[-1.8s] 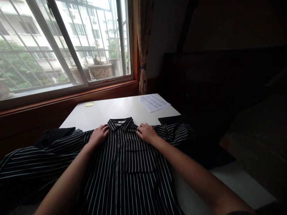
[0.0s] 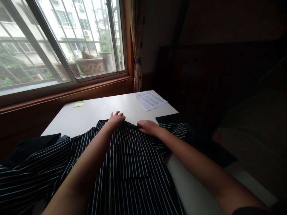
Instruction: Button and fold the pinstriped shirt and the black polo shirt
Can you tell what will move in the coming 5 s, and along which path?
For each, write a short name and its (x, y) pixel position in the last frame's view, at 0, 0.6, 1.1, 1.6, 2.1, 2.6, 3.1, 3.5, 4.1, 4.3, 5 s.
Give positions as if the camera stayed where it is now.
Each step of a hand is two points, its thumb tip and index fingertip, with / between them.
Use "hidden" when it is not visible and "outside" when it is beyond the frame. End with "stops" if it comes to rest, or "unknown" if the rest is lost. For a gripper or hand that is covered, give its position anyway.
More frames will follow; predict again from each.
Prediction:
left hand: (122, 120)/(125, 121) (119, 118)/(121, 118) (122, 119)/(124, 116) (136, 131)/(139, 126) (136, 129)/(137, 121) (134, 124)/(134, 118) (125, 123)/(128, 120) (126, 123)/(128, 118) (102, 129)/(104, 123) (103, 135)/(106, 128) (106, 131)/(107, 123)
right hand: (140, 130)/(138, 127) (147, 133)/(145, 133) (157, 135)/(155, 131) (164, 127)/(169, 129) (173, 127)/(178, 129) (182, 132)/(184, 133) (183, 134)/(186, 134) (191, 130)/(196, 131) (192, 130)/(191, 128) (175, 128)/(173, 125) (126, 134)/(126, 126)

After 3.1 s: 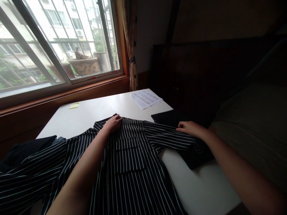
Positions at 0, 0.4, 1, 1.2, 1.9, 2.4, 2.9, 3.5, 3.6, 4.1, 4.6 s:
left hand: (121, 122)/(124, 119) (123, 122)/(124, 117) (98, 129)/(100, 123) (100, 135)/(102, 128) (103, 131)/(103, 123) (108, 124)/(109, 119) (112, 131)/(115, 125) (95, 131)/(98, 125) (96, 132)/(98, 125) (97, 132)/(99, 125) (104, 127)/(106, 124)
right hand: (177, 129)/(179, 130) (184, 125)/(189, 126) (185, 126)/(184, 123) (169, 124)/(167, 121) (123, 132)/(122, 125) (124, 132)/(123, 125) (125, 131)/(123, 125) (124, 131)/(123, 125) (124, 129)/(123, 124) (117, 127)/(114, 123) (119, 128)/(116, 124)

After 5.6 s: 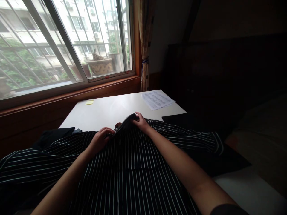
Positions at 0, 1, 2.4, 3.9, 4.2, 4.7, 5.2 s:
left hand: (111, 136)/(113, 134) (118, 154)/(121, 148) (118, 144)/(117, 144) (127, 129)/(127, 132) (127, 130)/(128, 130) (130, 128)/(129, 132) (132, 126)/(130, 130)
right hand: (132, 120)/(135, 113) (144, 151)/(143, 139) (139, 141)/(138, 138) (129, 138)/(133, 131) (129, 135)/(131, 130) (137, 131)/(137, 131) (140, 129)/(139, 130)

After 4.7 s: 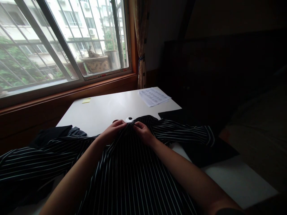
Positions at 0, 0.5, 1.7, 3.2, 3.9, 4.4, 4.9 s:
left hand: (127, 124)/(125, 127) (128, 122)/(126, 125) (129, 124)/(129, 124) (104, 129)/(111, 129) (105, 120)/(106, 114) (106, 113)/(109, 110) (119, 120)/(123, 116)
right hand: (134, 126)/(133, 127) (136, 125)/(136, 126) (135, 128)/(132, 126) (136, 122)/(134, 120) (131, 112)/(129, 106) (126, 109)/(125, 105) (129, 114)/(127, 113)

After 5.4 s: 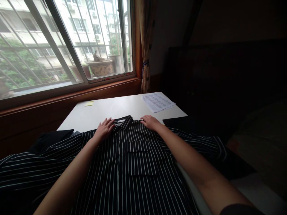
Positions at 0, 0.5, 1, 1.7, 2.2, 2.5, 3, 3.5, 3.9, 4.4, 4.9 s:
black pinstriped shirt: (122, 169) (121, 169) (121, 170) (121, 170) (121, 166) (120, 166) (121, 165) (121, 161) (121, 157) stops
left hand: (114, 126)/(114, 120) (95, 130)/(94, 131) (110, 133)/(109, 127) (106, 133)/(105, 128) (107, 130)/(104, 124) (106, 131)/(104, 125) (104, 130)/(100, 126) (104, 127)/(100, 123) (104, 124)/(101, 121) stops
right hand: (141, 122)/(141, 120) (153, 125)/(156, 124) (134, 131)/(134, 123) (138, 129)/(139, 123) (137, 125)/(138, 120) (139, 126)/(139, 121) (141, 124)/(143, 121) (139, 121)/(141, 117) (138, 118)/(140, 114) stops

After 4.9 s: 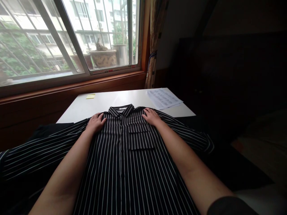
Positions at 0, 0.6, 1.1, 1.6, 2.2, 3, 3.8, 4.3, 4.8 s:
black pinstriped shirt: (122, 152) (122, 161) (125, 181) stops
left hand: (105, 118)/(103, 114) (119, 144)/(120, 133) (111, 178)/(113, 160) (107, 196)/(110, 177) (107, 199)/(110, 180) outside/(97, 197) unknown
right hand: (143, 115)/(144, 110) (139, 135)/(139, 125) (156, 160)/(152, 145) (163, 166)/(159, 149) (171, 175)/(165, 157) (182, 179)/(174, 163) (196, 195)/(185, 174) (212, 210)/(191, 187) (212, 133)/(211, 132)

